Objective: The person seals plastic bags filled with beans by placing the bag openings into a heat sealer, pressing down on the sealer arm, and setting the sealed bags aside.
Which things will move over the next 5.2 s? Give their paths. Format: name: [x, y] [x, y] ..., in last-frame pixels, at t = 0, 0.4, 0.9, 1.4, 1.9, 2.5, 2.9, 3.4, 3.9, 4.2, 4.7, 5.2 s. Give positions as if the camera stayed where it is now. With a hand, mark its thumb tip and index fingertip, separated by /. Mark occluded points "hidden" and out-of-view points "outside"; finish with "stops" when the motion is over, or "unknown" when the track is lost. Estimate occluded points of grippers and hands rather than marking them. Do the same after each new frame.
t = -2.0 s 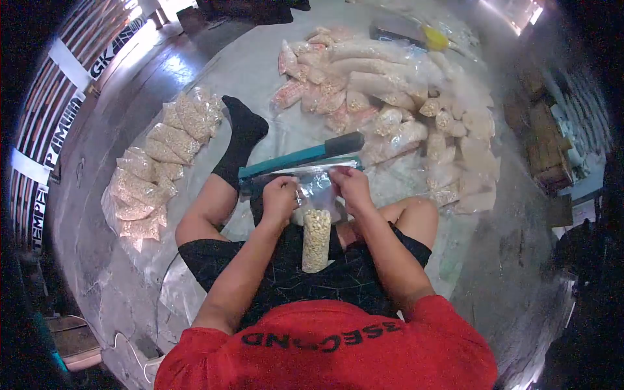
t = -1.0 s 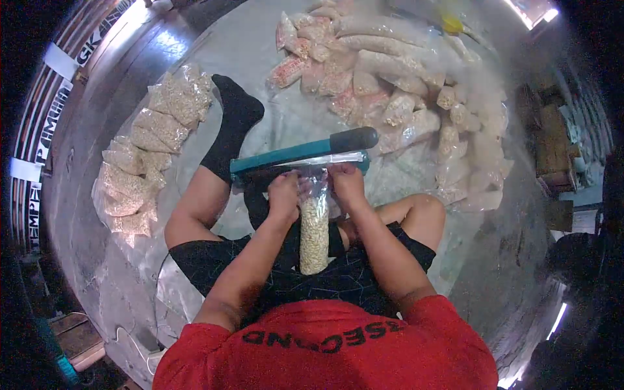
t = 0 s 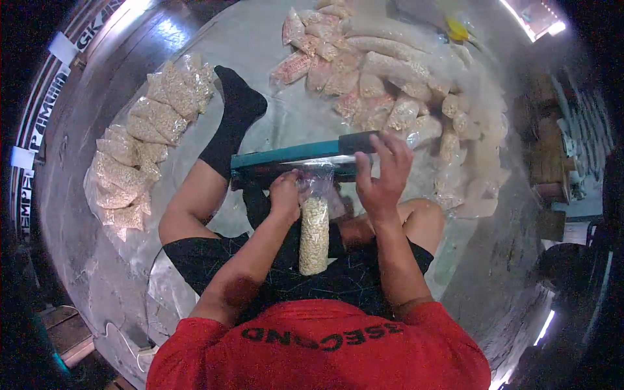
clear bag of beans: [314, 227] [317, 227] [320, 233] [323, 233] [322, 229] [323, 230] [271, 231] [143, 116] [171, 96] stops
clear bag of beans: [449, 154] [449, 154] [449, 154] [449, 154] [449, 154] [449, 154] [449, 154] [449, 154] [456, 153] [371, 229] [322, 246] [319, 236]
left hand: [296, 172]/[300, 172] [294, 172]/[299, 171] [296, 174]/[301, 174] [297, 175]/[299, 173] [297, 172]/[302, 172] [315, 186]/[319, 185] [207, 218]/[229, 206] [127, 106]/[132, 105] [300, 183]/[289, 165] [371, 258]/[365, 222] [304, 214]/[302, 212] [300, 180]/[302, 182]
right hand: [362, 155]/[376, 140] [355, 160]/[362, 150] [352, 164]/[356, 157] [351, 163]/[355, 155] [350, 166]/[356, 157] [329, 236]/[347, 206] [298, 282]/[298, 272] [408, 168]/[409, 165] [455, 140]/[454, 142] [427, 227]/[429, 225] [351, 208]/[344, 204] [346, 177]/[340, 183]

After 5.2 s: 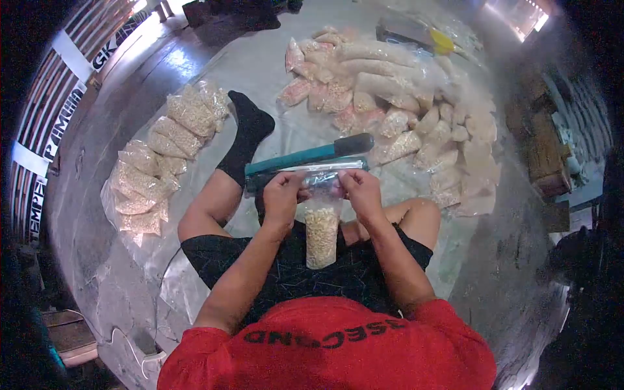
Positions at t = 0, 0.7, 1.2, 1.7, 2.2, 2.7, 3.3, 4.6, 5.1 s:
teal heat sealer: [308, 156] [308, 156] [308, 156] [306, 159] [305, 163] [299, 166] [303, 166] [310, 157] [310, 157]
clear bag of beans: [322, 228] [319, 227] [319, 227] [320, 226] [320, 229] [324, 228] [324, 227] [210, 189] [179, 127]
left hand: [303, 175]/[304, 178] [301, 174]/[307, 173] [298, 177]/[305, 173] [299, 176]/[303, 176] [299, 197]/[301, 196] [294, 191]/[303, 192] [303, 183]/[311, 183] [176, 155]/[184, 151] [274, 186]/[264, 173]
right hand: [341, 172]/[337, 178] [333, 171]/[333, 179] [332, 168]/[334, 176] [350, 156]/[353, 147] [350, 163]/[352, 157] [349, 164]/[351, 157] [350, 165]/[352, 158] [379, 183]/[376, 179] [409, 125]/[412, 121]

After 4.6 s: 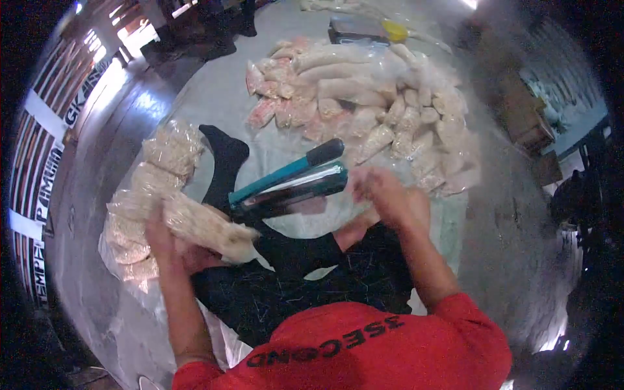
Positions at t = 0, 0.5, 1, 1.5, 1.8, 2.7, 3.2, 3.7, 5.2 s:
teal heat sealer: [288, 173] [288, 173] [288, 173] [288, 173] [288, 173] [288, 173] [288, 173] [288, 173] [275, 181]
clear bag of beans: [200, 224] [156, 175] stops
clear bag of beans: [363, 123] [365, 120] [320, 253] [315, 243] [311, 239] [314, 242] [313, 239] [311, 238] [307, 234]
left hand: [160, 199]/[166, 193] [257, 209]/[245, 199] [336, 257]/[328, 245] [283, 214]/[285, 213] [280, 209]/[281, 209] [288, 197]/[288, 201] [283, 190]/[289, 190] [280, 195]/[289, 191] [275, 220]/[282, 217]
right hand: [356, 184]/[352, 181] [375, 120]/[378, 115] [338, 230]/[341, 224] [311, 208]/[314, 207] [315, 193]/[315, 192] [318, 189]/[317, 197] [308, 183]/[308, 186] [311, 181]/[313, 186] [327, 169]/[330, 162]

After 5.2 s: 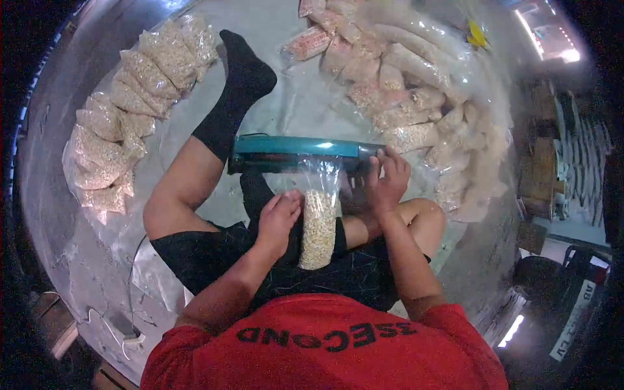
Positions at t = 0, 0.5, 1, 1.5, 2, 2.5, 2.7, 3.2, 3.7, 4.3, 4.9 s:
teal heat sealer: [308, 148] [300, 149] [305, 148] [322, 141] stops
clear bag of beans: [319, 220] [322, 216] [323, 215] [322, 221] [289, 226] [307, 238] [285, 219] [143, 97] stops
clear bag of beans: [409, 137] [409, 137] [409, 137] [409, 137] [409, 137] [409, 137] [411, 137] [416, 137] [423, 220] [327, 251] [328, 232]
left hand: [288, 194]/[296, 189] [306, 174]/[315, 173] [318, 170]/[323, 173] [328, 180]/[336, 184] [242, 229]/[272, 224] [273, 233]/[273, 221] [240, 220]/[241, 204] [172, 149]/[167, 136] [389, 259]/[389, 228] [327, 234]/[324, 228] [334, 189]/[334, 187]
right hand: [375, 159]/[381, 153] [373, 159]/[379, 152] [373, 161]/[379, 153] [350, 221]/[375, 195] [301, 287]/[298, 275] [336, 300]/[329, 287] [348, 286]/[342, 274] [397, 155]/[399, 147] [472, 229]/[471, 224] [372, 235]/[366, 229] [371, 193]/[366, 187]

